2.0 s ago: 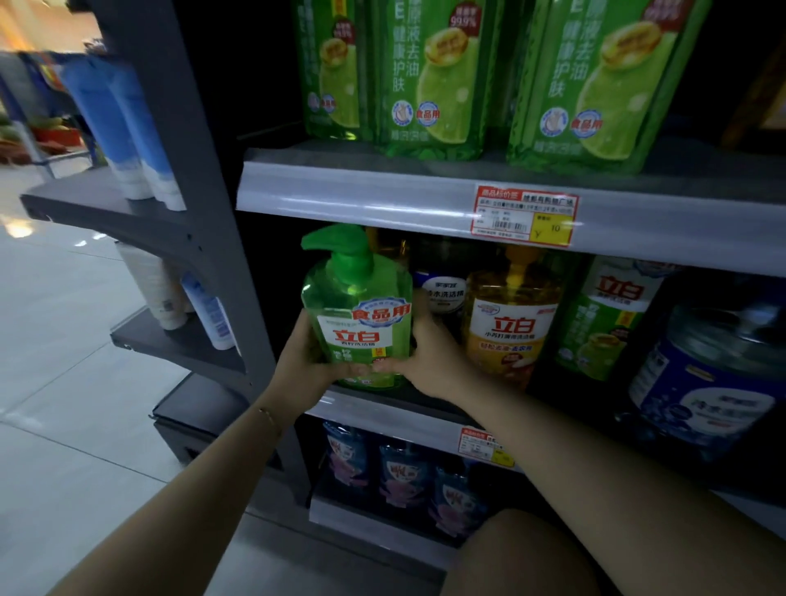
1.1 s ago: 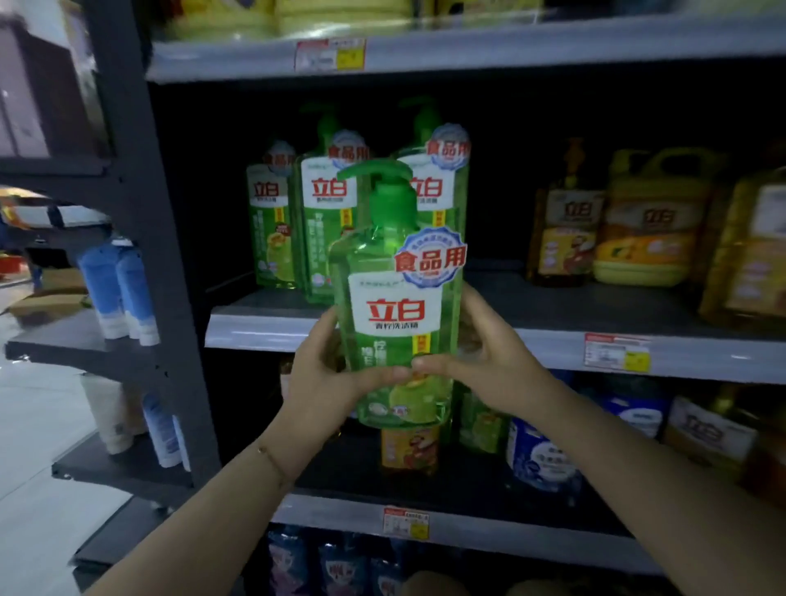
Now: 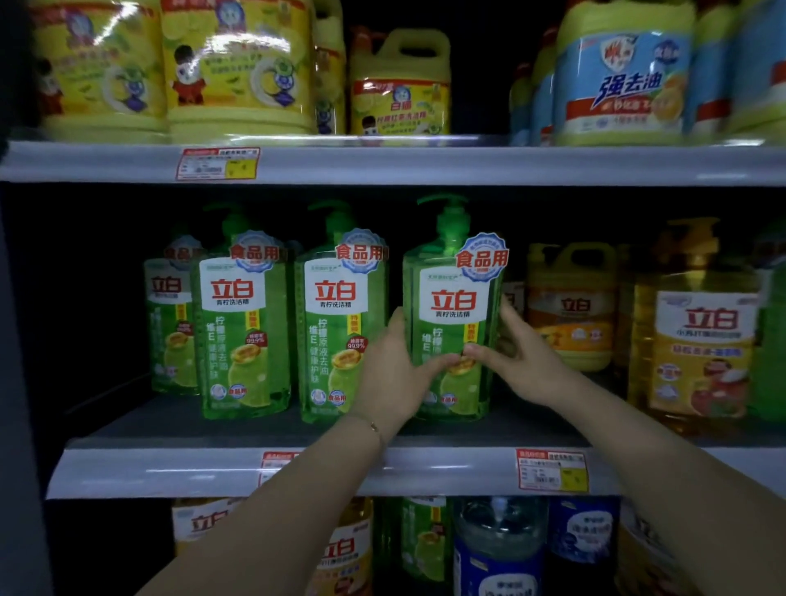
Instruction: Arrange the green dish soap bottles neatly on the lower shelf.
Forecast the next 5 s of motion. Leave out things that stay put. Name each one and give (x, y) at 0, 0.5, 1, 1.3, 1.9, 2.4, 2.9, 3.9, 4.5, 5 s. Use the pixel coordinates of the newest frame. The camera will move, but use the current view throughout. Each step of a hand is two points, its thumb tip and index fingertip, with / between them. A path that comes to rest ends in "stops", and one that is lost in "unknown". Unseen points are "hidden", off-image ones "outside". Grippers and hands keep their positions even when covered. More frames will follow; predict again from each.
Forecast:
green dish soap pump bottle: (451, 322) (446, 323) (470, 329) (457, 329) (446, 335) (453, 326) (455, 327) (419, 332) (154, 320) (146, 332)
left hand: (459, 353)/(425, 309) (404, 365)/(308, 297) (409, 364)/(325, 301) (411, 363)/(334, 294) (439, 366)/(388, 303) (408, 376)/(349, 308) (399, 380)/(306, 309) (419, 399)/(386, 334) (125, 375)/(103, 321) (125, 366)/(112, 317)
right hand: (461, 350)/(475, 282) (434, 364)/(467, 311) (465, 376)/(474, 326) (449, 389)/(463, 328) (438, 386)/(451, 323) (446, 364)/(464, 321) (450, 365)/(471, 318) (428, 413)/(440, 319) (144, 395)/(181, 306) (130, 377)/(164, 338)

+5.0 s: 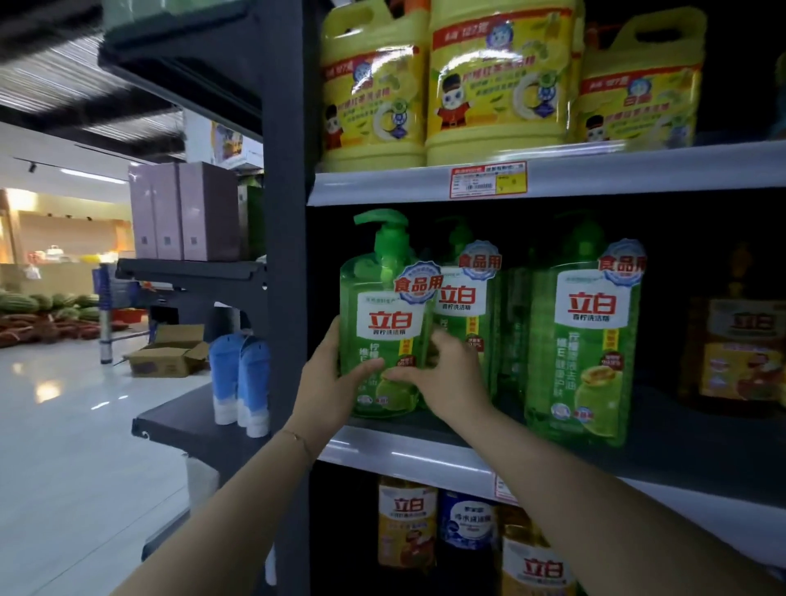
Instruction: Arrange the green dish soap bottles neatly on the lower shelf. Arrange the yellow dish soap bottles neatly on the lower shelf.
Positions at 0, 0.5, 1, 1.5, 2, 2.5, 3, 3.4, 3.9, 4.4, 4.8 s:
yellow dish soap pump bottle: outside outside outside outside outside outside outside outside (471, 557) (418, 555) (414, 543)
left hand: (378, 358)/(368, 315) (388, 368)/(357, 294) (383, 374)/(341, 297) (534, 453)/(533, 425) outside outside outside (747, 490)/(676, 355) outside/(435, 510) outside/(391, 532) (398, 567)/(384, 508)
right hand: (383, 368)/(402, 336) (388, 370)/(406, 304) (432, 388)/(440, 382) (582, 432)/(570, 408) outside outside outside (749, 511)/outside outside/(504, 491) outside/(447, 511) (419, 567)/(450, 501)

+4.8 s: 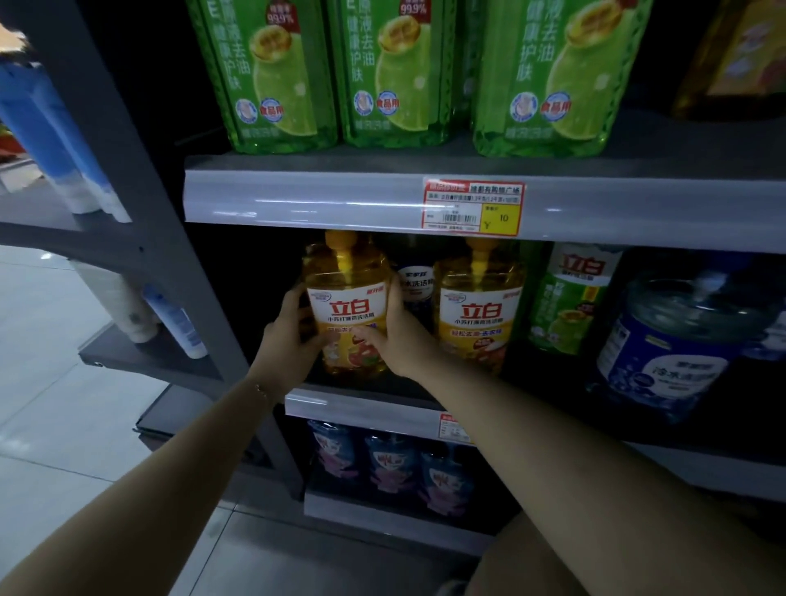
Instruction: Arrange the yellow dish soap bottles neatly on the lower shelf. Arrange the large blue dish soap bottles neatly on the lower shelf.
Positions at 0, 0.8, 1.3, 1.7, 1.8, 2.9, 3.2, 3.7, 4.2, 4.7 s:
yellow dish soap pump bottle: (349, 310) (322, 313) stops
yellow dish soap pump bottle: (478, 313) (488, 314) (571, 316) stops
large blue dish soap pump bottle: (415, 280) (415, 280) (415, 278) (415, 279) (416, 282) (439, 317) (435, 324) (472, 332) outside outside
left hand: (334, 332)/(313, 283) (395, 326)/(402, 305) (416, 297)/(392, 282) (427, 306)/(381, 283) (432, 307)/(391, 279) (467, 365)/(405, 332) (443, 383)/(403, 303) (483, 408)/(449, 326) outside/(708, 339) outside
right hand: (355, 329)/(387, 268) (389, 327)/(405, 312) (440, 308)/(438, 279) (422, 295)/(434, 266) (436, 328)/(441, 278) (429, 351)/(461, 289) (431, 360)/(458, 283) (486, 404)/(510, 294) outside outside

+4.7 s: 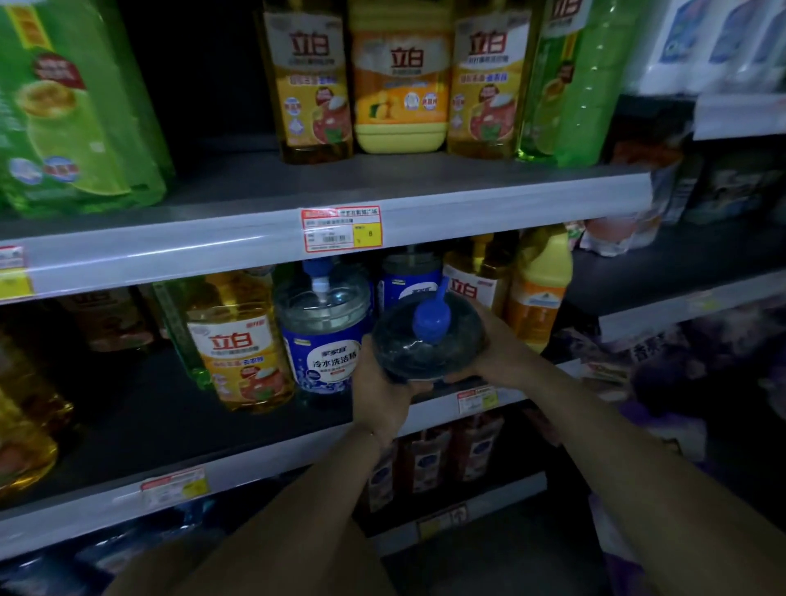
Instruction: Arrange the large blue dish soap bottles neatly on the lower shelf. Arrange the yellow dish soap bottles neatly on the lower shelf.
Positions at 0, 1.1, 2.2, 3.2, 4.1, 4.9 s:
large blue dish soap pump bottle: (427, 338) (416, 317) (413, 323) stops
yellow dish soap pump bottle: (473, 280) (477, 295) (488, 313) (479, 382) (115, 384) (99, 372)
left hand: (432, 382)/(402, 335) (440, 391)/(440, 356) (448, 378)/(446, 338) (512, 433)/(482, 376) (124, 454)/(97, 369) (104, 395)/(57, 360)
right hand: (441, 378)/(434, 300) (468, 330)/(495, 308) (471, 331)/(501, 297) (494, 390)/(502, 341) (122, 432)/(113, 337) (107, 379)/(130, 317)

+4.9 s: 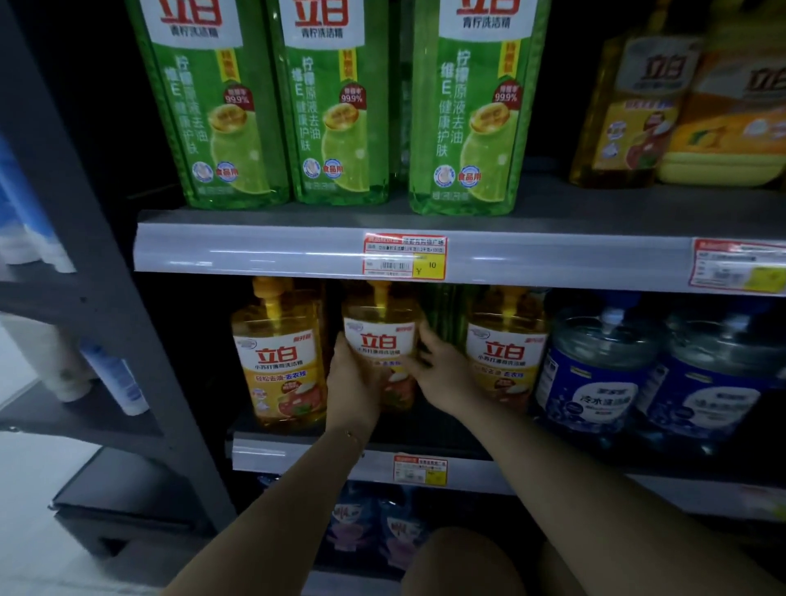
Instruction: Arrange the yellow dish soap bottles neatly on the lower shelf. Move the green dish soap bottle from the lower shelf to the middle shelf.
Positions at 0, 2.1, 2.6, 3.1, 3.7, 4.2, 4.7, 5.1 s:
green dish soap pump bottle: (448, 313) (439, 317) (439, 320) (434, 331) (436, 356) (396, 363) (379, 353) (324, 229)
right hand: (396, 355)/(415, 305) (410, 345)/(463, 323) (413, 327)/(456, 315) (412, 363)/(453, 348) (413, 397)/(452, 344) (402, 445)/(425, 355) (450, 449)/(431, 275) (323, 309)/(355, 169)

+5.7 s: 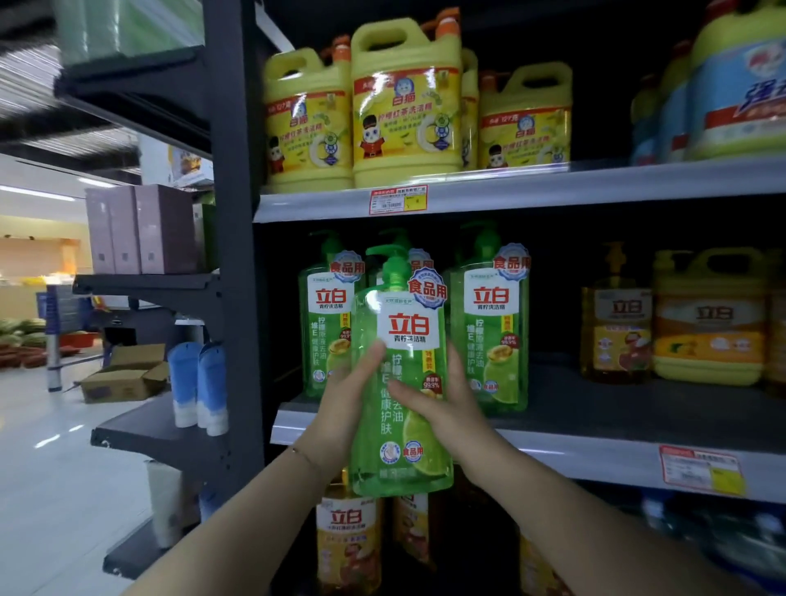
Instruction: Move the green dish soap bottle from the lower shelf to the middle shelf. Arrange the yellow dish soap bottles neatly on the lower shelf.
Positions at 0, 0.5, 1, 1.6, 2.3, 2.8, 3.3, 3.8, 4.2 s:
green dish soap pump bottle: (400, 381) (405, 324) (400, 332) (389, 338) stops
yellow dish soap pump bottle: (617, 326) (617, 326) (617, 326) (617, 326) (605, 316) (607, 326) (609, 334) (621, 347) (643, 337)
left hand: (388, 337)/(382, 336) (398, 288)/(395, 301) (396, 313)/(377, 309) (534, 374)/(531, 355) (625, 347)/(596, 314) (625, 360)/(588, 336) (638, 373)/(599, 337) (650, 395)/(627, 346) (679, 403)/(648, 335)
right hand: (386, 383)/(432, 329) (391, 324)/(446, 271) (387, 350)/(439, 300) (550, 377)/(553, 371) (630, 357)/(638, 330) (616, 348)/(639, 333) (612, 354)/(631, 330) (649, 380)/(636, 335) (680, 389)/(667, 334)

